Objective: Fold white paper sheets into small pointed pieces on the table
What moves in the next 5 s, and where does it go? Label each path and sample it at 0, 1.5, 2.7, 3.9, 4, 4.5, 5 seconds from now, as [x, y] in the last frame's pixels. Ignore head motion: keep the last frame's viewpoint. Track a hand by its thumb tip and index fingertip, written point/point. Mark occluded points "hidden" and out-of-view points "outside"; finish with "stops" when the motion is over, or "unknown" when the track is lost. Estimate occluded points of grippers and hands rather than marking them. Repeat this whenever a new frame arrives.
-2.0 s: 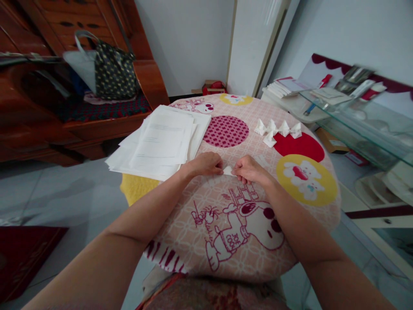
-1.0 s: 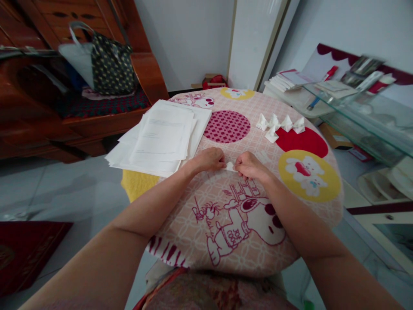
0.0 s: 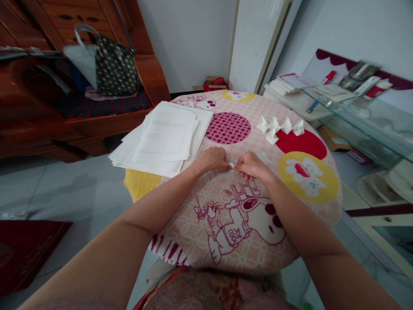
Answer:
left hand: [229, 168]/[222, 166] [221, 168]/[223, 166] [239, 165]/[228, 171] [237, 167]/[236, 164] [236, 166]/[235, 162] [234, 171]/[235, 168] [227, 174]/[231, 171]
right hand: [234, 170]/[238, 172] [232, 170]/[233, 169] [238, 171]/[242, 178] [241, 167]/[239, 161] [241, 168]/[239, 160] [240, 168]/[239, 165] [240, 171]/[236, 172]

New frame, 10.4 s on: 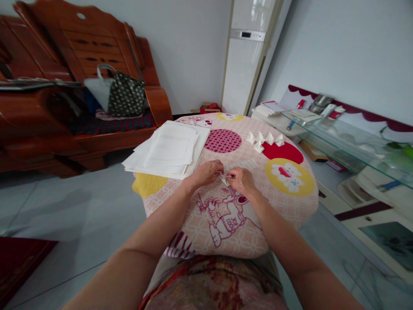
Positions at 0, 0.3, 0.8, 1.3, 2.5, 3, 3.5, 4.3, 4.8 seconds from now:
small pointed folded paper piece: [225, 179] [228, 181] [230, 180] [231, 178] [231, 177] [233, 179] [232, 179] [232, 178] [229, 177]
left hand: [217, 174]/[222, 177] [225, 177]/[226, 178] [225, 177]/[227, 177] [226, 176]/[225, 177] [225, 177]/[226, 178] [225, 177]/[226, 178] [225, 177]/[225, 178] [227, 177]/[230, 172] [224, 162]/[225, 167]
right hand: [228, 177]/[226, 179] [229, 177]/[228, 180] [233, 177]/[229, 181] [234, 176]/[234, 179] [237, 177]/[232, 173] [241, 180]/[231, 178] [238, 176]/[241, 184] [238, 174]/[243, 181] [240, 178]/[237, 179]

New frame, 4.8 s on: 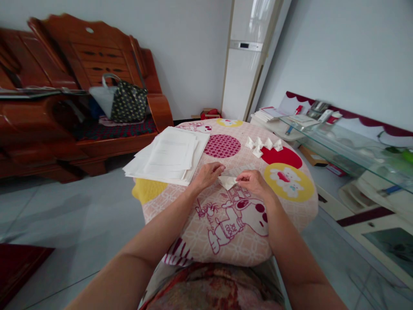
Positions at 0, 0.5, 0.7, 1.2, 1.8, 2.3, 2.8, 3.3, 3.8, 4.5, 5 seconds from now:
small pointed folded paper piece: [228, 182] [266, 153] [273, 151] [268, 151] stops
left hand: [224, 167]/[225, 172] [223, 169]/[225, 167] [223, 172]/[226, 170] [223, 175]/[226, 172] [217, 173]/[221, 173] [184, 163]/[184, 158] [188, 166]/[186, 161] [183, 161]/[183, 163] [185, 171]/[187, 165] [183, 166]/[186, 164] [185, 166]/[185, 166]
right hand: [239, 183]/[236, 184] [271, 156]/[267, 155] [279, 155]/[275, 154] [275, 154]/[272, 153] [232, 174]/[233, 178] stops

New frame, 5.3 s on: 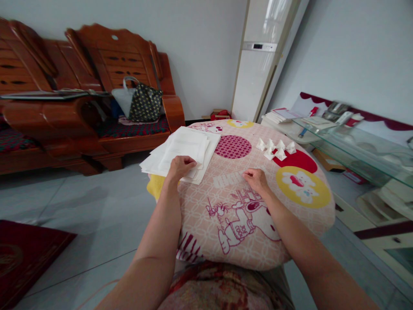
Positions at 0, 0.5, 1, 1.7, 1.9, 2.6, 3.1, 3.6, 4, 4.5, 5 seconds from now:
white paper sheet: [183, 152] [184, 151] [184, 150] [184, 152] [184, 152] [197, 154] [233, 170] [248, 171] stops
left hand: [195, 164]/[195, 165] [198, 165]/[199, 166] [194, 161]/[199, 157] [200, 171]/[203, 165] [199, 170]/[202, 164] [216, 165]/[219, 166] [223, 164]/[229, 165] [231, 182]/[228, 186] [229, 170]/[227, 174] [227, 170]/[230, 166] [227, 170]/[229, 166]
right hand: [244, 176]/[245, 181] [244, 175]/[246, 181] [243, 176]/[244, 180] [244, 175]/[244, 180] [244, 175]/[244, 180] [243, 174]/[241, 172] [252, 176]/[248, 176] [265, 178]/[267, 182] [263, 174]/[263, 164] [263, 175]/[259, 173] [262, 175]/[258, 174]

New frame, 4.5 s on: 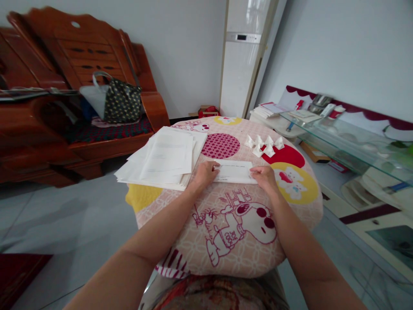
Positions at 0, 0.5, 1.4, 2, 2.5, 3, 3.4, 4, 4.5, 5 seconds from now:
left hand: [216, 171]/[219, 166] [216, 171]/[218, 166] [216, 171]/[217, 165] [215, 170]/[223, 164] [231, 177]/[234, 172] [231, 180]/[237, 174] [231, 180]/[236, 175] [231, 181]/[235, 172] [233, 183]/[236, 170] [215, 182]/[224, 170]
right hand: [252, 173]/[249, 171] [252, 174]/[248, 173] [253, 173]/[249, 171] [253, 173]/[249, 171] [252, 173]/[250, 171] [242, 170]/[239, 173] [238, 182]/[237, 183] [260, 186]/[260, 186] [240, 180]/[239, 181] [241, 181]/[240, 180]

